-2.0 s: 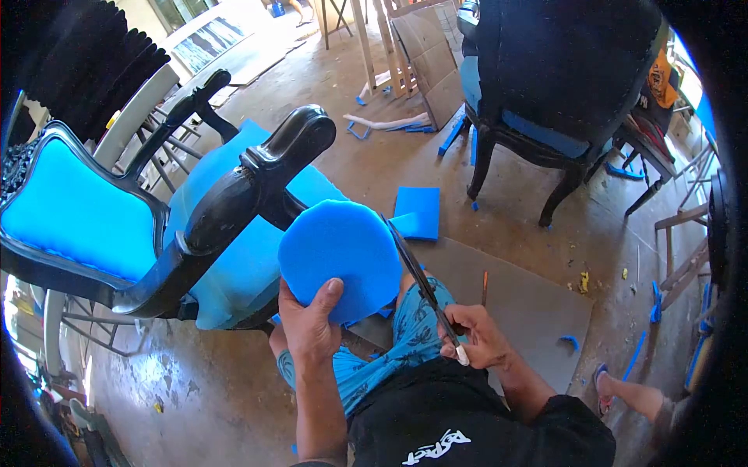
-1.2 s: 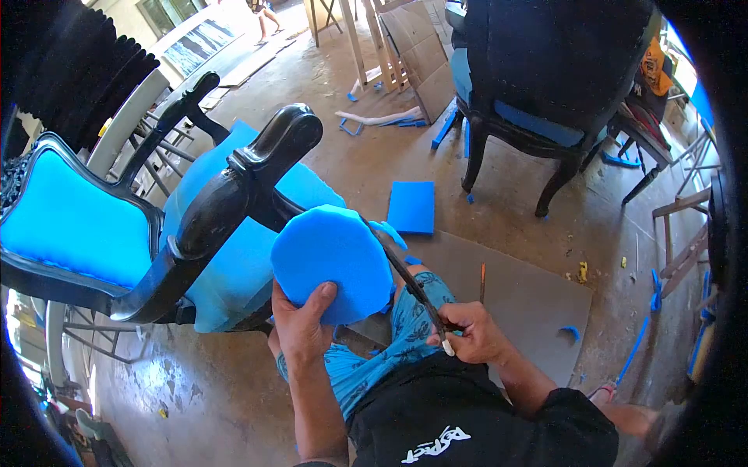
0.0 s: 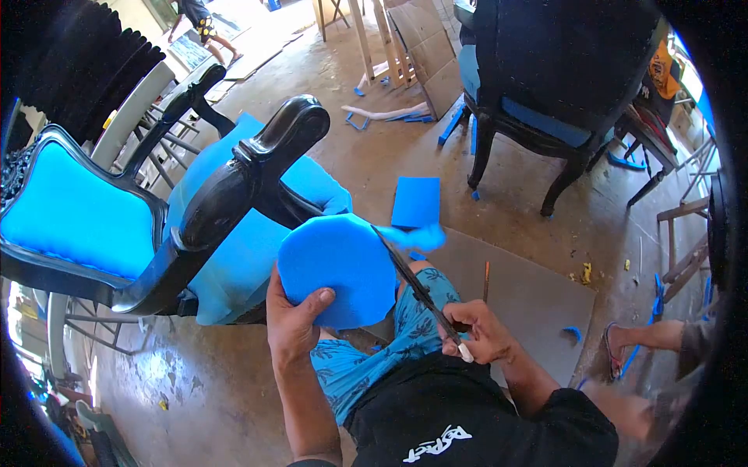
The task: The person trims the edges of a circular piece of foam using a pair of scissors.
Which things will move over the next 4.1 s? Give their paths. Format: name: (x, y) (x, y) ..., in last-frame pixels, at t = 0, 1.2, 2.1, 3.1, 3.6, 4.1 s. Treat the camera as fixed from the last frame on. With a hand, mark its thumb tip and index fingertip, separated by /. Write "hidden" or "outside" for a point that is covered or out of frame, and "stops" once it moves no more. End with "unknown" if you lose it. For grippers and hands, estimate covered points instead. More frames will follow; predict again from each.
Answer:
round blue foam pad: (338, 271) (335, 284) (388, 120) hidden hidden (385, 103)
large metal scissors: (423, 294) (420, 300) (482, 310) hidden hidden (520, 364)
left hand: (330, 291)/(299, 252) (320, 291)/(297, 255) (365, 110)/(324, 110) unknown
right hand: (441, 348)/(449, 337) (442, 359)/(449, 345) (474, 334)/(470, 339) unknown

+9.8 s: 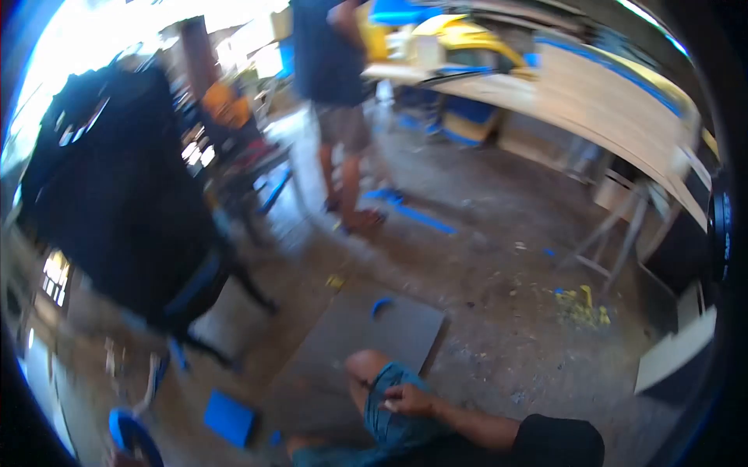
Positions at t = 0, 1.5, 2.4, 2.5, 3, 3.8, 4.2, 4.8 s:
round blue foam pad: (134, 437) (235, 443) (267, 447) (267, 447) (270, 443) (282, 422) (292, 416) (295, 413)
large metal scissors: (376, 391) (353, 398) (336, 435) (336, 434) (336, 429) (343, 418) (352, 413) (359, 414)
left hand: (129, 445)/(112, 444) (234, 456)/(226, 451) (262, 455)/(247, 445) (263, 454)/(248, 445) (264, 450)/(250, 440) (276, 430)/(269, 422) (285, 423)/(285, 419) (290, 420)/(287, 414)
right hand: (382, 406)/(382, 405) (373, 415)/(380, 411) (362, 462)/(371, 446) (362, 461)/(372, 446) (363, 456)/(375, 444) (370, 447)/(379, 435) (377, 439)/(378, 427) (382, 439)/(381, 428)

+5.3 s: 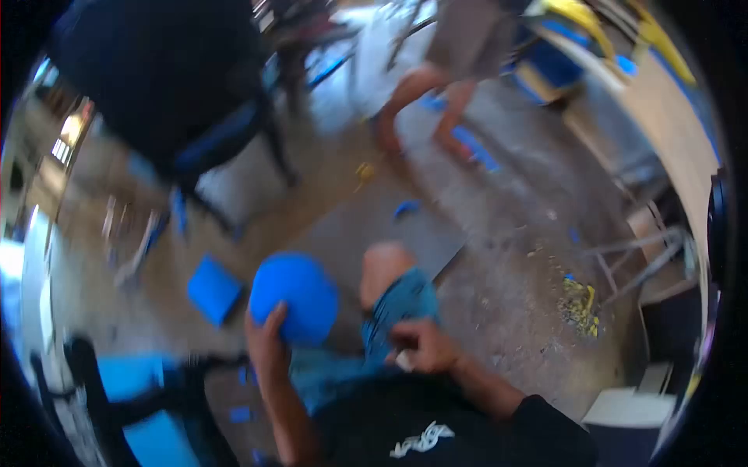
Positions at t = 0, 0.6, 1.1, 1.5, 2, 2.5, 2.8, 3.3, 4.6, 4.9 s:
round blue foam pad: (293, 298) (295, 306) (296, 307) (295, 311) (292, 311) (294, 319) (293, 320) (295, 320) (295, 327) (290, 315)
large metal scissors: (387, 327) (373, 315) (373, 316) (373, 317) (373, 317) (370, 317) (371, 318) (371, 317) (370, 317) (374, 304)
left hand: (282, 306)/(270, 291) (286, 312)/(270, 293) (287, 314)/(271, 294) (289, 316)/(274, 297) (284, 315)/(268, 294) (288, 321)/(276, 299) (286, 322)/(274, 299) (286, 317)/(272, 298) (289, 324)/(277, 303) (281, 312)/(268, 292)
right hand: (389, 360)/(400, 352) (390, 362)/(407, 353) (392, 358)/(405, 352) (389, 363)/(404, 350) (397, 356)/(405, 349) (393, 360)/(410, 341) (395, 354)/(407, 346) (393, 359)/(410, 340) (399, 351)/(410, 337) (399, 337)/(405, 336)

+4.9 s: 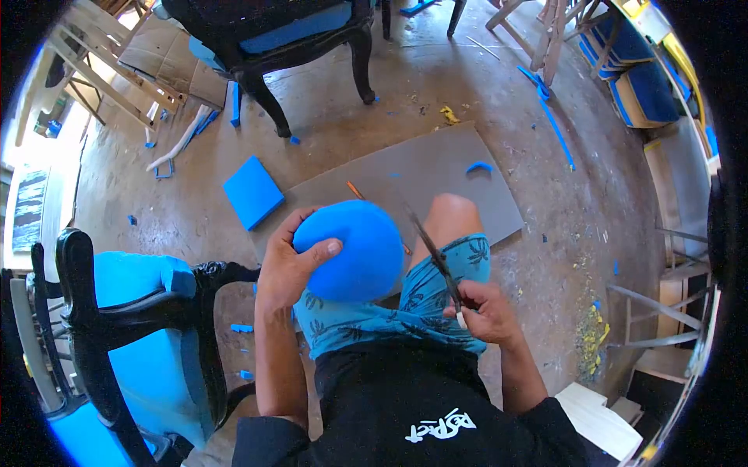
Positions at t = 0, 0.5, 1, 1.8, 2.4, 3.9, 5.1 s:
round blue foam pad: (349, 250) (392, 246) (393, 299) (369, 275) (362, 272) (365, 271) (335, 197)
large metal scissors: (441, 263) (445, 231) (426, 244) (453, 232) (447, 243) (446, 237) (432, 243)
left hand: (342, 244)/(329, 213) (373, 265)/(354, 228) (371, 285)/(368, 257) (361, 274)/(352, 253) (350, 266)/(345, 252) (354, 259)/(346, 250) (319, 210)/(292, 179)
right hand: (454, 309)/(460, 310) (437, 278)/(435, 279) (435, 295)/(443, 292) (453, 273)/(449, 273) (449, 279)/(447, 281) (449, 274)/(446, 273) (435, 308)/(441, 294)

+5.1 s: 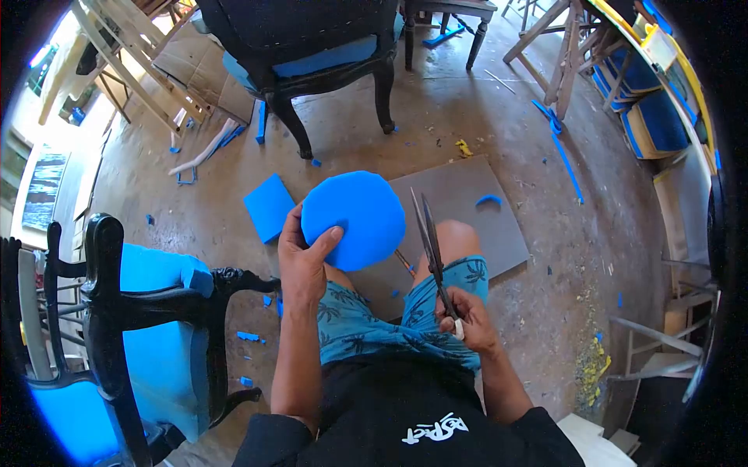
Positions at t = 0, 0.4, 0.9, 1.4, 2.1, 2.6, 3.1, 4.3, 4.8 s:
round blue foam pad: (353, 219) (353, 248) (356, 261) (356, 259) (351, 269) (355, 271) (356, 272) (354, 244) (357, 244)
large metal scissors: (436, 266) (425, 283) (424, 285) (424, 280) (426, 287) (430, 289) (429, 286) (414, 278) (417, 278)
left hand: (339, 229)/(317, 200) (332, 243)/(321, 216) (339, 258)/(332, 229) (340, 254)/(332, 227) (339, 263)/(333, 232) (344, 264)/(338, 232) (346, 265)/(339, 234) (355, 262)/(336, 233) (356, 260)/(337, 234)
right hand: (434, 324)/(441, 313) (427, 335)/(438, 319) (429, 336)/(445, 323) (430, 327)/(449, 323) (436, 335)/(455, 321) (443, 335)/(461, 325) (449, 329)/(456, 323) (409, 331)/(432, 321) (409, 330)/(434, 322)

